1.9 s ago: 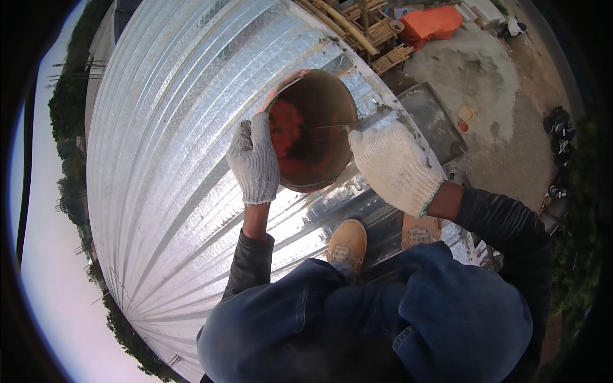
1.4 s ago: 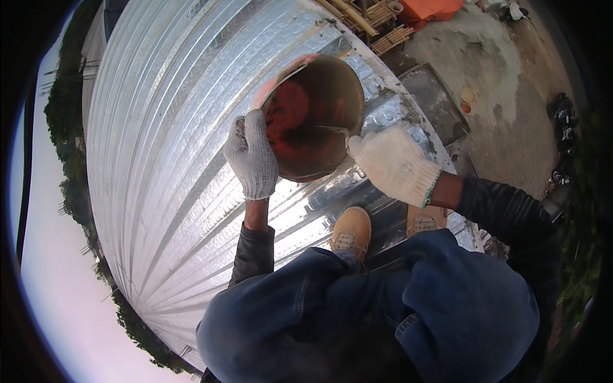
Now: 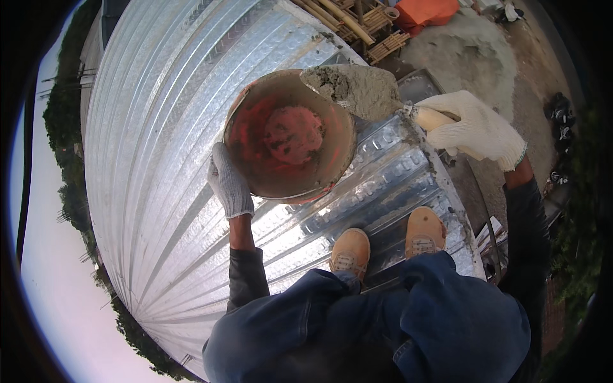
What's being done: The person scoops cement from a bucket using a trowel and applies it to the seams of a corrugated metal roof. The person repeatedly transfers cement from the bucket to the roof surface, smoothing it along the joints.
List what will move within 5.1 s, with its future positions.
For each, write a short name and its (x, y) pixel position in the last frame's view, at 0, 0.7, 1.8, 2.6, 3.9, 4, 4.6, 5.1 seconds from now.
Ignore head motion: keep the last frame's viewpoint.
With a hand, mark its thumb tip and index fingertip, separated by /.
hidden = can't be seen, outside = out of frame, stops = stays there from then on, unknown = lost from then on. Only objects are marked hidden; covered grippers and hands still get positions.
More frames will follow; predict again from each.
red plastic bucket: (289, 136) (276, 154) (267, 158) (264, 153) (331, 145) (328, 143) (283, 152) (284, 146)
trowel with wooden handle: (378, 101) (347, 47) (376, 46) (406, 101) (352, 192) (353, 197) (401, 143) (352, 42)
left hand: (217, 145)/(233, 143) (209, 143)/(224, 149) (201, 149)/(215, 157) (206, 137)/(217, 143) (242, 139)/(260, 150) (237, 133)/(258, 144) (209, 135)/(228, 143) (212, 121)/(230, 138)
right hand: (434, 139)/(420, 117) (355, 80)/(361, 75) (376, 84)/(381, 72) (404, 157)/(405, 132) (372, 219)/(362, 203) (372, 224)/(358, 209) (415, 191)/(395, 155) (347, 75)/(351, 68)

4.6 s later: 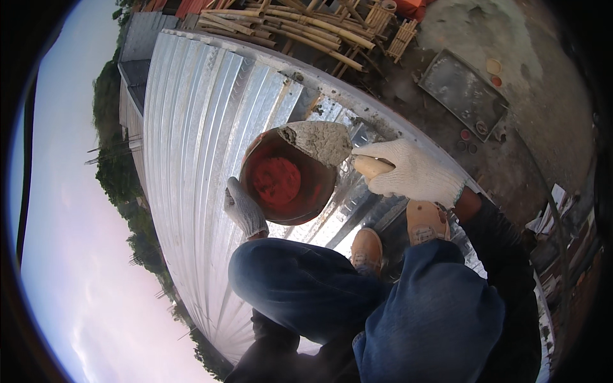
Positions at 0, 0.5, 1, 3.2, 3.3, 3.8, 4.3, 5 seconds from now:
red plastic bucket: (287, 177) (289, 172) (289, 170) (298, 171) (294, 169) (263, 188) (204, 156) (408, 10)
trowel with wooden handle: (339, 151) (311, 76) (304, 83) (319, 187) (316, 184) (340, 169) (331, 188) (331, 188)
left hand: (230, 178)/(247, 180) (231, 167)/(248, 176) (230, 167)/(245, 175) (252, 170)/(262, 182) (251, 169)/(261, 183) (226, 196)/(234, 192) (169, 175)/(173, 168) outside
right hand: (375, 185)/(360, 158) (320, 101)/(324, 94) (312, 120)/(315, 102) (337, 217)/(333, 200) (339, 213)/(335, 196) (362, 206)/(359, 186) (386, 210)/(392, 185) (428, 321)/(442, 335)

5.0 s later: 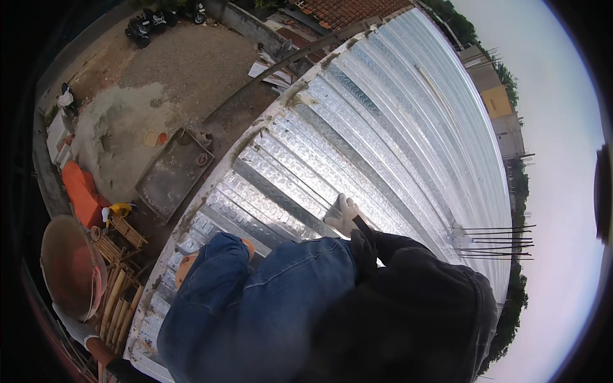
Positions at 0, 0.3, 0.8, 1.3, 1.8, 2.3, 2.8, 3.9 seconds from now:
red plastic bucket: (74, 267) (70, 233) hidden (127, 52) (99, 167) hidden (252, 266) outside
left hand: (55, 305)/(57, 296) (41, 250)/(47, 249) unknown
right hand: (326, 222)/(343, 196) (339, 233)/(360, 216) (360, 227)/(370, 227) (354, 213)/(361, 209) (317, 192)/(318, 190) (450, 199)/(439, 211) (474, 143)/(463, 154) (485, 89)/(480, 96)

